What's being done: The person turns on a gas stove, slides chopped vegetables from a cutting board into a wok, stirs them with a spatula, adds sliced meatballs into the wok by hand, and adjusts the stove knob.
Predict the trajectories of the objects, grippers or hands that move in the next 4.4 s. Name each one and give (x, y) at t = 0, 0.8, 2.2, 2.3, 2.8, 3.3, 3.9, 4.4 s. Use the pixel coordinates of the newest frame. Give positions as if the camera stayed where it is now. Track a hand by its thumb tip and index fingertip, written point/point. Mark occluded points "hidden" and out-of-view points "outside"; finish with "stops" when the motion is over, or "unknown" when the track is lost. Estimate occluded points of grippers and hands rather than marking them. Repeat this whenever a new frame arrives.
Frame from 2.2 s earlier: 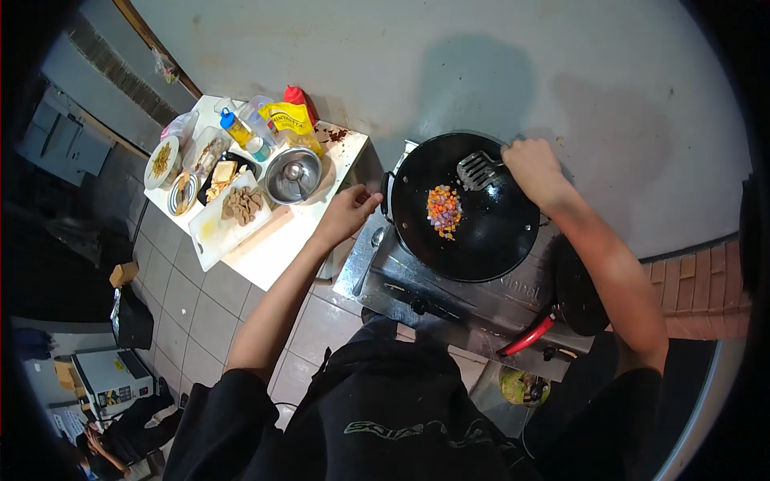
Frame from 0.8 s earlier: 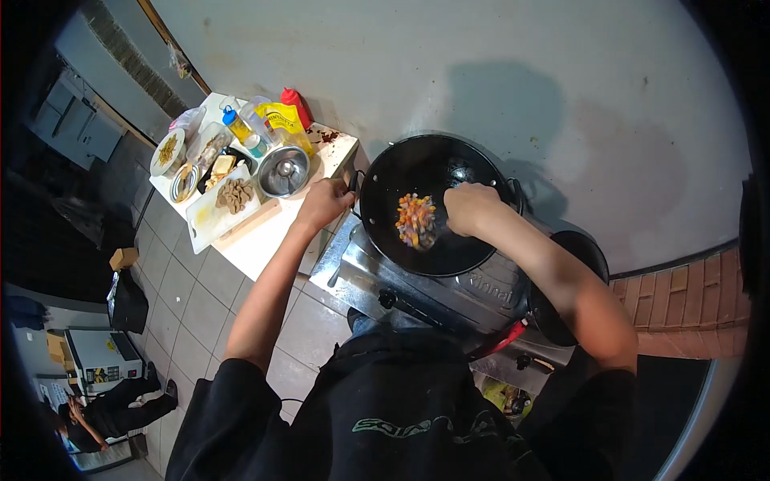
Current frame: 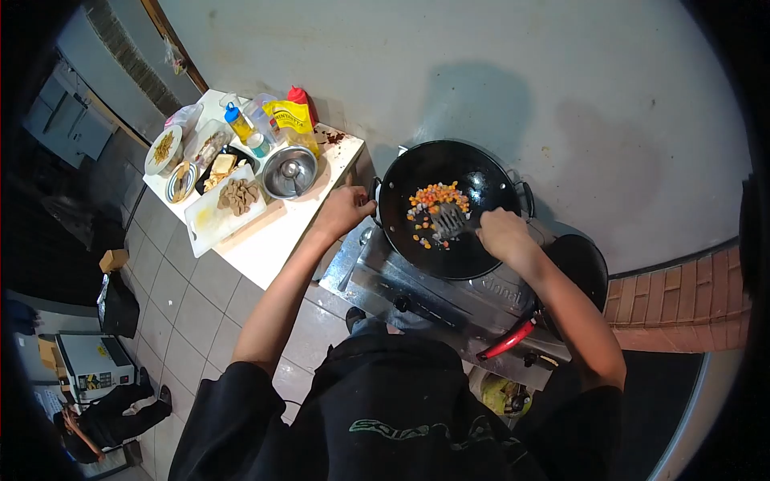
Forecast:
slotted metal spatula: (452, 221) (438, 215) (465, 245) (464, 248) (470, 216) (466, 225) (462, 224) (444, 223)
chopped carrots and shallots: (437, 207) (432, 214) (455, 216) (454, 218) (450, 220) (443, 210) stops
right hand: (476, 229)/(486, 227) (477, 228)/(486, 227) (504, 275)/(501, 250) (492, 282)/(489, 257) (508, 248)/(506, 227) (491, 236)/(487, 232) (498, 235)/(488, 232) (486, 235)/(481, 230)

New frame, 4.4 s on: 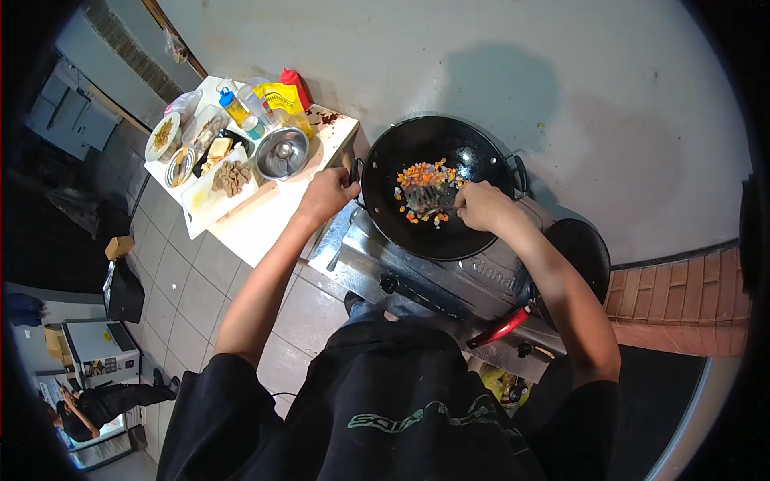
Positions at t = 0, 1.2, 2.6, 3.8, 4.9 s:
slotted metal spatula: (428, 200) (423, 170) (467, 159) (458, 196) (408, 162)
chopped carrots and shallots: (427, 186) (425, 194) (421, 206) (419, 187) (420, 202)
right hand: (473, 213)/(468, 207) (475, 156)/(468, 149) (501, 154)/(498, 149) (486, 174)/(492, 166) (481, 160)/(461, 143)

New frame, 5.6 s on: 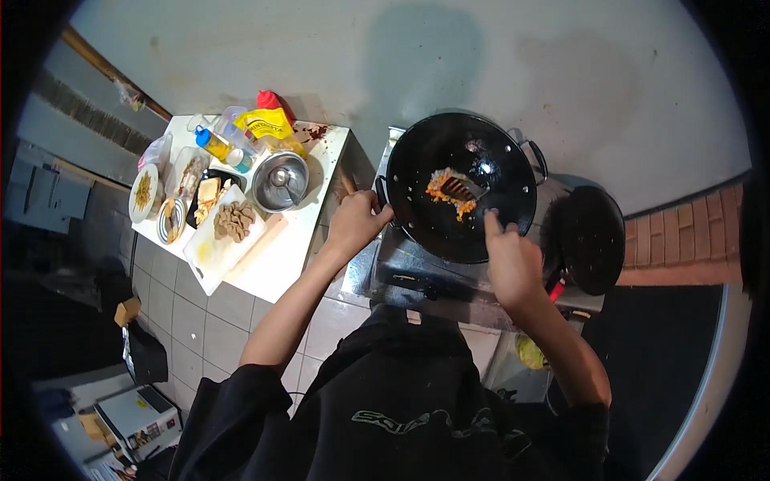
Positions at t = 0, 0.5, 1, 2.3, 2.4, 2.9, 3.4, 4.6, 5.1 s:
slotted metal spatula: (461, 192) (493, 190) (462, 149) (519, 173) (501, 182) (471, 194) (460, 207) (468, 186) (455, 174)
chopped carrots and shallots: (450, 194) (453, 187) (442, 202) (458, 201) (458, 201) (445, 201) (449, 204) (447, 180) (430, 178)
left hand: (390, 206)/(373, 211) (389, 203)/(372, 210) (386, 196)/(370, 199) stops
right hand: (500, 247)/(496, 213) (533, 199)/(533, 182) (512, 143)/(505, 137) (541, 151)/(537, 145) (528, 151)/(527, 145) (508, 178)/(503, 184) (500, 278)/(493, 263) (488, 217)/(488, 210) (496, 179)/(489, 186)

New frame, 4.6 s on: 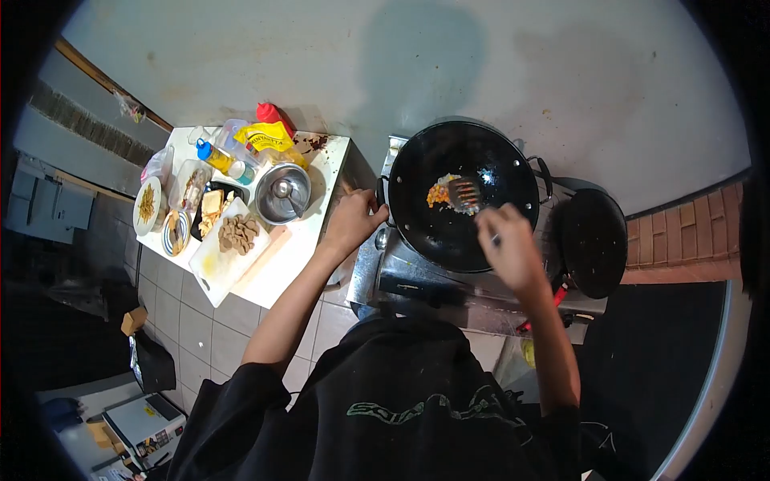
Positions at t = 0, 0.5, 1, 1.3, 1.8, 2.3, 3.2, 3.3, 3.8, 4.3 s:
slotted metal spatula: (466, 198) (453, 186) (436, 204) (456, 205) (468, 192) (463, 195) (471, 218) (475, 210) (466, 220) (491, 178)
chopped carrots and shallots: (445, 192) (429, 190) (437, 200) (443, 196) (453, 192) (456, 204) (450, 195) (451, 195) (451, 195) (454, 201)
right hand: (487, 229)/(486, 222) (494, 190)/(487, 197) (458, 269)/(454, 256) (464, 274)/(460, 261) (500, 217)/(497, 216) (506, 211)/(497, 213) (519, 218)/(510, 223) (522, 216)/(513, 221) (513, 215)/(504, 220) (515, 191)/(514, 189)

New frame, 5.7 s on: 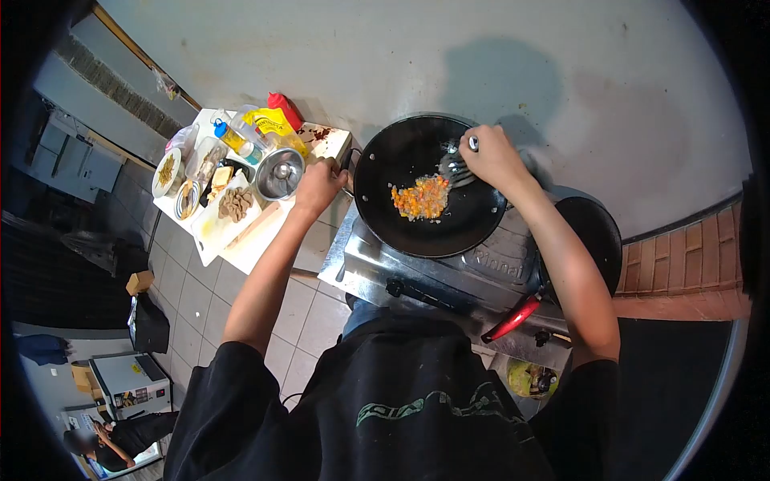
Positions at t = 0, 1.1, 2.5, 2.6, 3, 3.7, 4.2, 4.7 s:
slotted metal spatula: (458, 168) (403, 197) (404, 211) (413, 215) (426, 164) (388, 170) (393, 174) (412, 155)
chopped carrots and shallots: (421, 198) (397, 196) (377, 166) (377, 166) (377, 166) (387, 177) (399, 164) (393, 170)
left hand: (345, 170)/(335, 170) (347, 175)/(336, 177) (351, 180)/(343, 186) (351, 179)/(343, 186) (351, 177)/(342, 182) stops
right hand: (461, 141)/(465, 142) (426, 246)/(422, 235) (441, 173)/(445, 187) (459, 175)/(456, 192) (455, 151)/(458, 160) (395, 221)/(392, 206) (386, 215)/(389, 206) (427, 172)/(432, 168)

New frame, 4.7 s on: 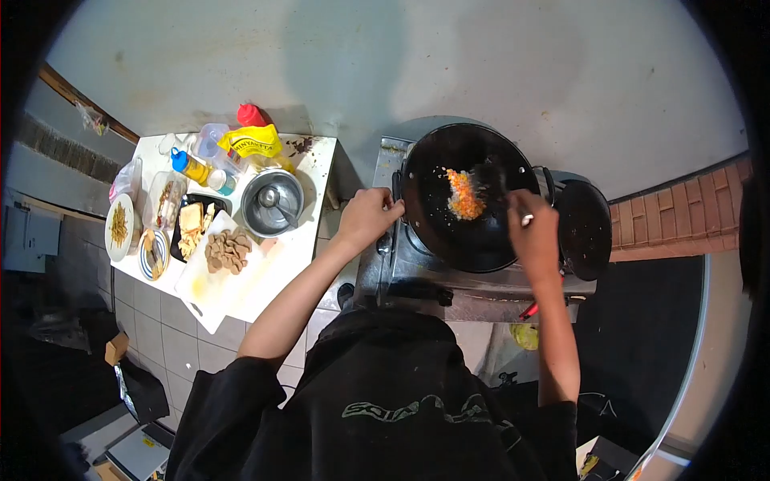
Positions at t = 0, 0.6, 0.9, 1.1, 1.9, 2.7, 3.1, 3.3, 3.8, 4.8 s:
slotted metal spatula: (488, 182) (474, 194) (465, 198) (466, 213) (469, 181) (512, 167) (531, 200) (493, 205) (503, 206) (472, 189)
chopped carrots and shallots: (463, 196) (444, 195) (448, 195) (454, 192) (473, 200) (491, 212) (499, 223) (474, 219) (480, 214) (472, 213)
left hand: (402, 200)/(385, 205) (402, 200)/(386, 204) (402, 200)/(385, 204) (403, 199)/(386, 205) (399, 190)/(385, 194) (395, 185)/(387, 171) (372, 183)/(358, 199) (392, 175)/(377, 164) (396, 179)/(382, 174) (396, 182)/(384, 172)
right hand: (511, 200)/(512, 194) (494, 230)/(491, 223) (475, 256)/(475, 246) (474, 270)/(477, 260) (513, 191)/(506, 184) (525, 161)/(520, 156) (543, 161)/(544, 171) (521, 171)/(519, 182) (512, 243)/(512, 234) (511, 186)/(505, 181)

